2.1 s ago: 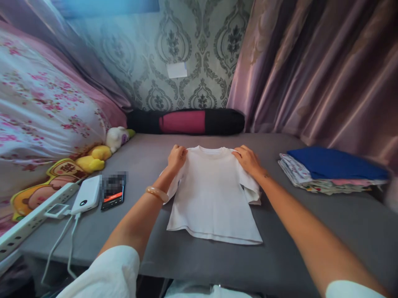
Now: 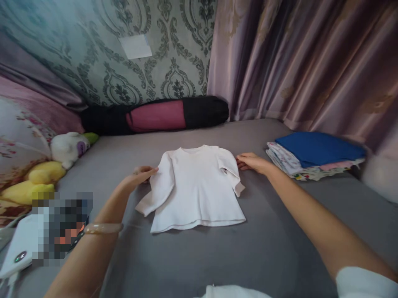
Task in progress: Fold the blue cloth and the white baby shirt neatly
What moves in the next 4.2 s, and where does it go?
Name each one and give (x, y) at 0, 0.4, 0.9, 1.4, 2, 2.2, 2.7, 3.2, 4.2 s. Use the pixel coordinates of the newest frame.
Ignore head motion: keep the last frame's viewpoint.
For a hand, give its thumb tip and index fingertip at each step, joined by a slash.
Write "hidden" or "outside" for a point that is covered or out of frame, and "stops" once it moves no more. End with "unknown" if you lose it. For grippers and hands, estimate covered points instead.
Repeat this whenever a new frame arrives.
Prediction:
left hand: (160, 169)/(156, 175) (153, 195)/(149, 197) (143, 196)/(139, 197) (112, 167)/(113, 161) (121, 169)/(116, 163) (137, 185)/(133, 186) (161, 216)/(154, 225) (155, 218)/(146, 225) (183, 189)/(180, 183)
right hand: (234, 157)/(234, 161) (239, 184)/(243, 183) (241, 182)/(244, 183) (271, 151)/(263, 151) (265, 161)/(261, 157) (247, 175)/(248, 178) (236, 208)/(242, 214) (239, 210)/(246, 215) (221, 182)/(218, 176)

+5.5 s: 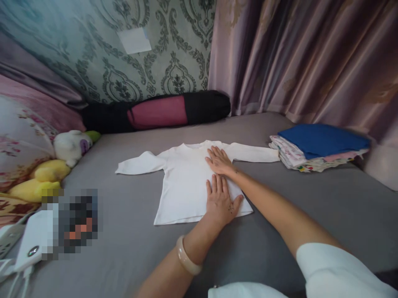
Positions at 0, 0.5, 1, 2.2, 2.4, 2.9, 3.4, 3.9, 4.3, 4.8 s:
left hand: (243, 197)/(226, 176) (236, 193)/(224, 178) (217, 183)/(197, 169) (193, 171)/(179, 165) (188, 170)/(176, 163) (190, 169)/(177, 163) (190, 168)/(173, 164) (189, 169)/(173, 165) (189, 169)/(173, 165) (203, 188)/(195, 177)
right hand: (207, 158)/(208, 150) (211, 146)/(211, 143) (208, 142)/(207, 141) (186, 145)/(185, 145) (178, 146)/(177, 148) (176, 146)/(176, 146) (180, 145)/(181, 145) (179, 151)/(181, 147) (186, 156)/(187, 148) (206, 194)/(205, 178)

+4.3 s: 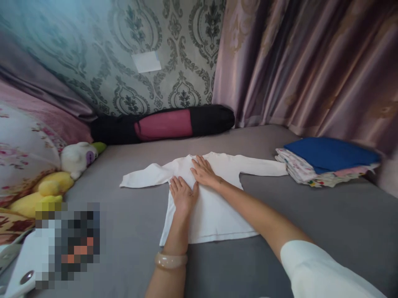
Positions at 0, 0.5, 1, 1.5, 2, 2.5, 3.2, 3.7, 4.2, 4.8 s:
left hand: (195, 183)/(178, 178) (210, 204)/(201, 191) (199, 208)/(187, 192) (187, 204)/(178, 190) (185, 205)/(177, 191) (185, 206)/(178, 191) (193, 201)/(189, 191) (230, 175)/(228, 167) (236, 171)/(228, 160) (239, 173)/(229, 157)
right hand: (192, 169)/(193, 160) (215, 211)/(212, 193) (223, 205)/(221, 188) (247, 172)/(247, 164) (260, 173)/(266, 171) (266, 172)/(273, 171) (267, 170)/(264, 163) (265, 168)/(266, 164) (276, 157)/(272, 154) (259, 148)/(256, 142)

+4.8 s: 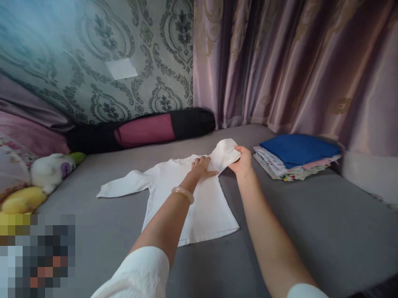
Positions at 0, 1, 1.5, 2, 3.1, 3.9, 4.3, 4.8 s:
left hand: (218, 173)/(210, 158) (191, 167)/(188, 162) (178, 169)/(174, 164) (176, 170)/(175, 168) (168, 176)/(172, 170) (175, 178)/(179, 173) (172, 175)/(174, 172) (168, 176)/(172, 173)
right hand: (234, 147)/(231, 142) (206, 154)/(206, 153) (183, 178)/(180, 173) (184, 176)/(179, 173) (198, 167)/(205, 160) (194, 164)/(202, 156) (191, 164)/(198, 156) (188, 164)/(195, 155)

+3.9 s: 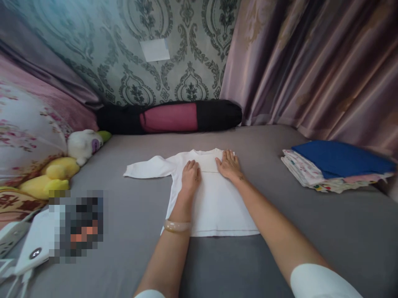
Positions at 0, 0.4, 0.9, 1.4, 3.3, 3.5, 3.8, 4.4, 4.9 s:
left hand: (198, 169)/(201, 165) (195, 166)/(197, 163) (191, 166)/(194, 164) (178, 166)/(181, 161) (190, 165)/(193, 161) (192, 166)/(195, 161) (189, 164)/(191, 161) (155, 166)/(154, 162) (141, 172)/(136, 170)
right hand: (217, 158)/(225, 152) (214, 158)/(221, 151) (210, 157)/(218, 150) (194, 159)/(202, 152) (202, 158)/(207, 150) (208, 159)/(215, 152) (211, 159)/(216, 152) (221, 157)/(229, 151) (186, 164)/(190, 154)

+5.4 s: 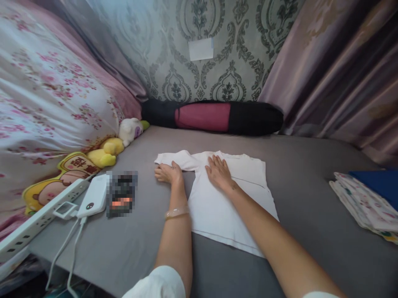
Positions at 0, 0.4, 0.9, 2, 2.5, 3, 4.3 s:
left hand: (172, 163)/(165, 165) (173, 165)/(169, 165) (171, 165)/(168, 166) (191, 143)/(188, 147) (231, 162)/(230, 163) (211, 166)/(211, 161) (227, 171)/(226, 162)
right hand: (207, 166)/(209, 158) (207, 167)/(208, 158) (206, 167)/(208, 158) (201, 162)/(203, 156) (245, 161)/(234, 160) (243, 164)/(241, 162) (231, 173)/(229, 164)

